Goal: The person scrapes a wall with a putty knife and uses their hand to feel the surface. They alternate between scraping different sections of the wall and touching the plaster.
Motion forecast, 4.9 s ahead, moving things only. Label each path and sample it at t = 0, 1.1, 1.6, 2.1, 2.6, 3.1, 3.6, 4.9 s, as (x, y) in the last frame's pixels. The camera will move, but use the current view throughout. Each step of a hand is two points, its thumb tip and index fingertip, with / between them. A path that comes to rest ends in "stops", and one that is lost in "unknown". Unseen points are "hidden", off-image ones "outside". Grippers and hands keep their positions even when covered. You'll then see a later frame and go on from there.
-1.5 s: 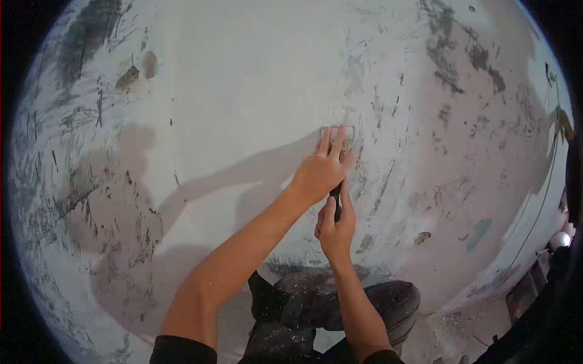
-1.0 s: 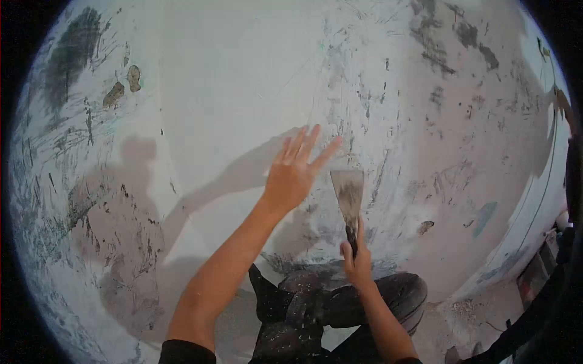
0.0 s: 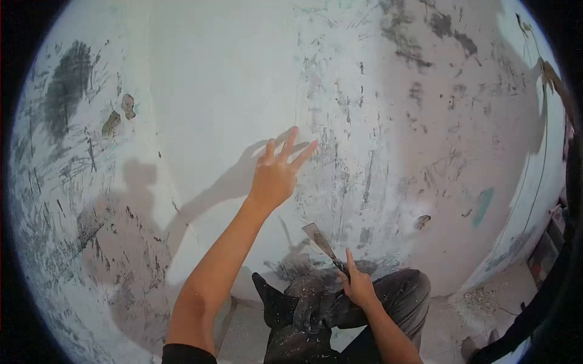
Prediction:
metal putty knife with black handle: (326, 248) (314, 168) (313, 170) (315, 164) (316, 161) (315, 142) (316, 147) (317, 161)
left hand: (285, 168)/(315, 142) (310, 168)/(325, 138) (308, 164)/(325, 136) (309, 159)/(325, 130) (313, 151)/(325, 124) (312, 139)/(325, 112) (313, 145)/(325, 117) (312, 157)/(326, 129)
right hand: (340, 274)/(350, 249) (310, 199)/(320, 176) (308, 197)/(318, 174) (308, 192)/(320, 168) (309, 185)/(321, 161) (312, 172)/(321, 148) (311, 175)/(320, 150) (316, 194)/(325, 166)

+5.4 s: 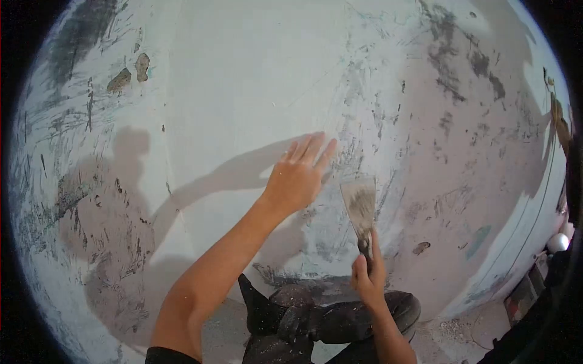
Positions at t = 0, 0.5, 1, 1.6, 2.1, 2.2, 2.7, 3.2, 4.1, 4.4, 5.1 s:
metal putty knife with black handle: (363, 221) (353, 275) (353, 270) (346, 169) (347, 168) (344, 174) (379, 282) (424, 305) (425, 302) (425, 303) (424, 309)
left hand: (313, 171)/(333, 141) (310, 165)/(328, 134) (310, 163)/(325, 133) (302, 153)/(310, 122) (302, 152)/(313, 124) (302, 156)/(313, 127) (340, 214)/(371, 199) (271, 283)/(274, 273) (243, 306)/(242, 293) (211, 329)/(212, 320) (319, 350)/(325, 338)
right hand: (360, 258)/(372, 231) (363, 301)/(378, 275) (363, 295)/(372, 273) (368, 192)/(362, 171) (364, 188)/(358, 171) (362, 193)/(354, 172) (391, 302)/(396, 279) (417, 326)/(431, 314) stops

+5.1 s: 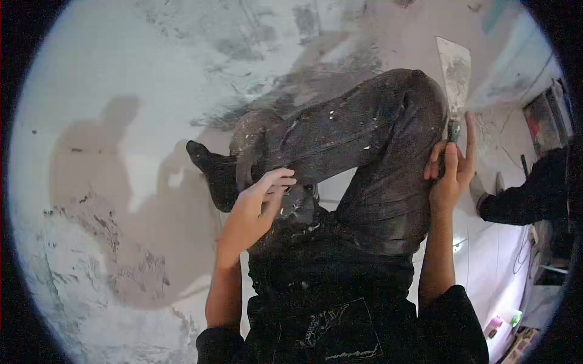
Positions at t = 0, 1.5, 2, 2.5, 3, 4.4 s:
metal putty knife with black handle: (455, 105) (455, 100) (457, 98) (458, 103) (457, 106) (308, 133)
left hand: (301, 214)/(305, 187) (235, 231)/(217, 204) (229, 228)/(205, 204) (219, 229)/(208, 209) (226, 231)/(213, 209) (239, 223)/(227, 201)
right hand: (454, 140)/(469, 116) (455, 144)/(469, 116) (455, 144)/(468, 116) (458, 145)/(469, 118) (448, 141)/(457, 115) (344, 150)/(338, 100)

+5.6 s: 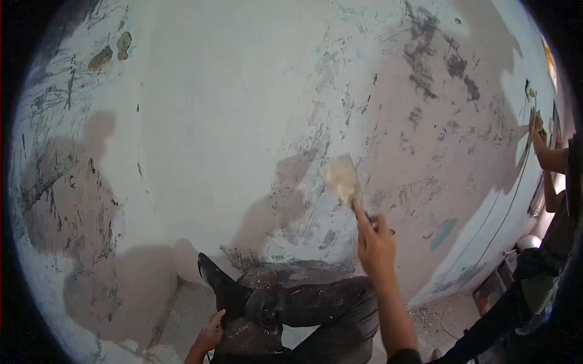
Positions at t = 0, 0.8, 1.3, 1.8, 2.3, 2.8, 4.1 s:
metal putty knife with black handle: (351, 194) (348, 151) (345, 148) (346, 147) (346, 178) (337, 261) (332, 267)
right hand: (363, 230)/(359, 205) (367, 184)/(357, 156) (366, 185)/(357, 155) (365, 187)/(356, 156) (362, 214)/(368, 183) (347, 278)/(349, 259) (348, 283)/(347, 265)

